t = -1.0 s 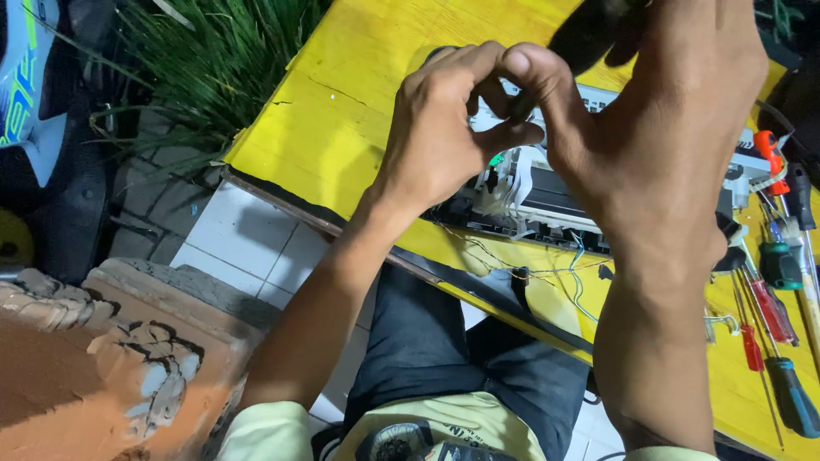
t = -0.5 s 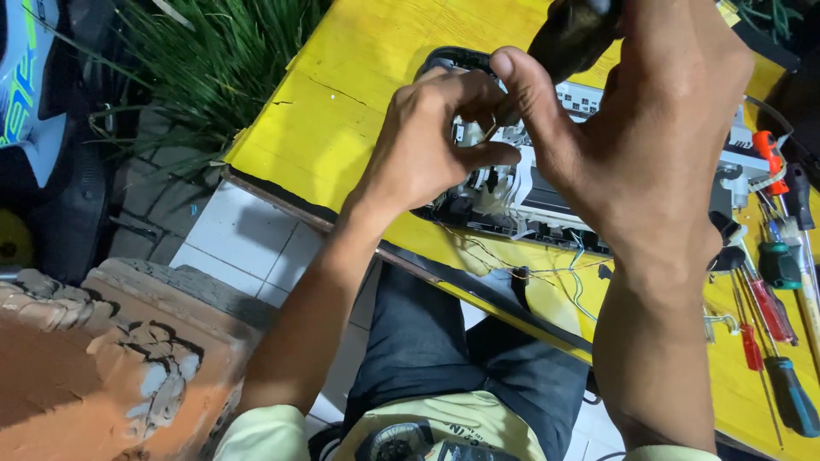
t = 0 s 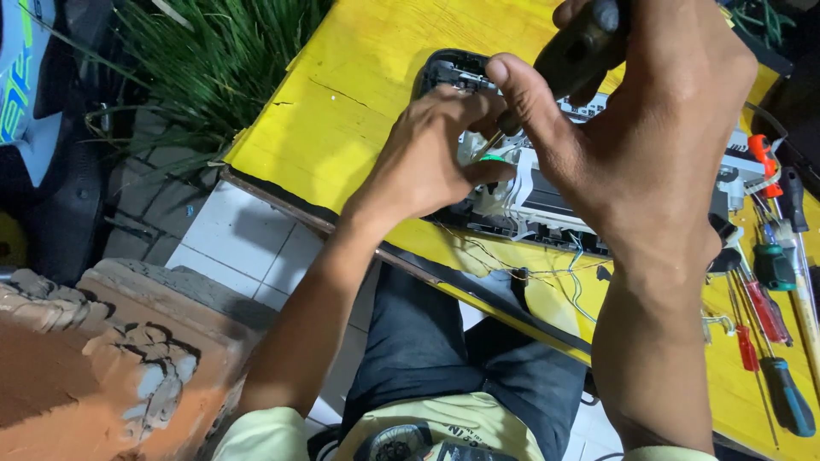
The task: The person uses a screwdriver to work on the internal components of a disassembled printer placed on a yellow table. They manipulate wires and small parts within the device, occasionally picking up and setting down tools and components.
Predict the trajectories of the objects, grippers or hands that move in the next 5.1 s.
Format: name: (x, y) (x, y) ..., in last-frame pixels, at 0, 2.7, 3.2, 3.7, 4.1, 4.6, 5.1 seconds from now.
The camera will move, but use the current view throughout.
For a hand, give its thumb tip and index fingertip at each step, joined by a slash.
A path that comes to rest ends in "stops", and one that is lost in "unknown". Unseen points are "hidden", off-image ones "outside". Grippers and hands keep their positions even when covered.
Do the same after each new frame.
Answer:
long black-handled screwdriver: (553, 74) hidden hidden hidden outside outside outside
small grey metal bracket: hidden hidden (715, 276) (751, 289) (751, 289) (717, 266) (689, 247)
left hand: (512, 174)/(499, 128) (722, 280)/(720, 285) (681, 264)/(677, 268) (767, 255)/(785, 264) (802, 266)/(794, 277) (704, 284)/(723, 259) (705, 250)/(713, 220)

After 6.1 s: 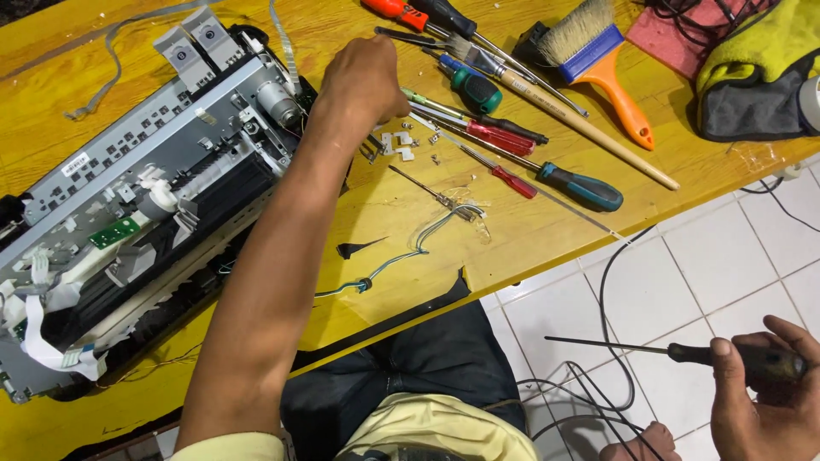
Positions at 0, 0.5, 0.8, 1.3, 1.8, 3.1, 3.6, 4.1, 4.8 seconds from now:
long black-handled screwdriver: (678, 351) (676, 352) (679, 355) (675, 355) (671, 353) (685, 342) (699, 257) (713, 170) (601, 173)
left hand: (399, 115)/(385, 96) (388, 125)/(395, 121) (390, 137)/(391, 132) (407, 137)/(414, 135) (418, 123)/(429, 133) unknown
right hand: (722, 339)/(771, 322) (721, 337)/(771, 321) (722, 338)/(772, 324) (716, 337)/(767, 322) (711, 335)/(760, 321) (730, 327)/(750, 319) unknown

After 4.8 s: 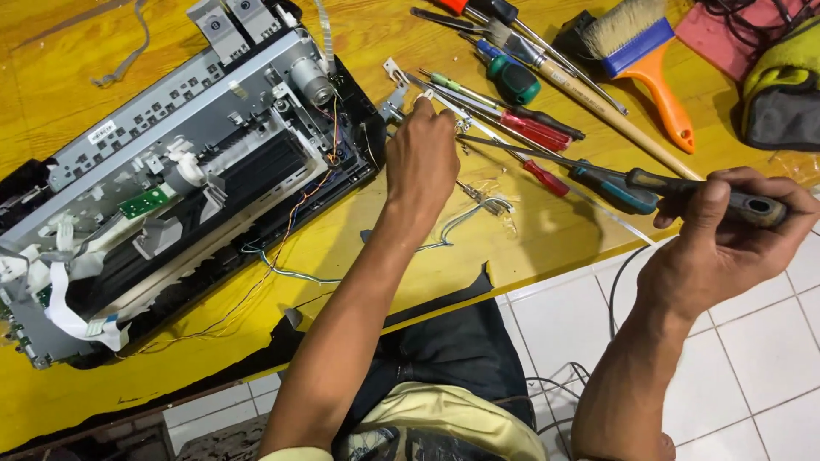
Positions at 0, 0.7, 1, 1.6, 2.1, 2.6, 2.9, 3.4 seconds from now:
long black-handled screwdriver: (639, 178) (558, 132) (596, 139) (630, 198) (555, 192) (541, 98) (531, 35) (524, 53)
left hand: (436, 139)/(442, 134) (434, 209)/(430, 190) (438, 182)/(413, 157) (437, 209)/(439, 175) outside outside outside outside
right hand: (724, 181)/(752, 196) (626, 127)/(672, 130) (676, 134)/(724, 143) (725, 203)/(729, 202) (629, 181)/(626, 179) (589, 150)/(592, 144) (559, 54)/(592, 54) (543, 72)/(567, 43)

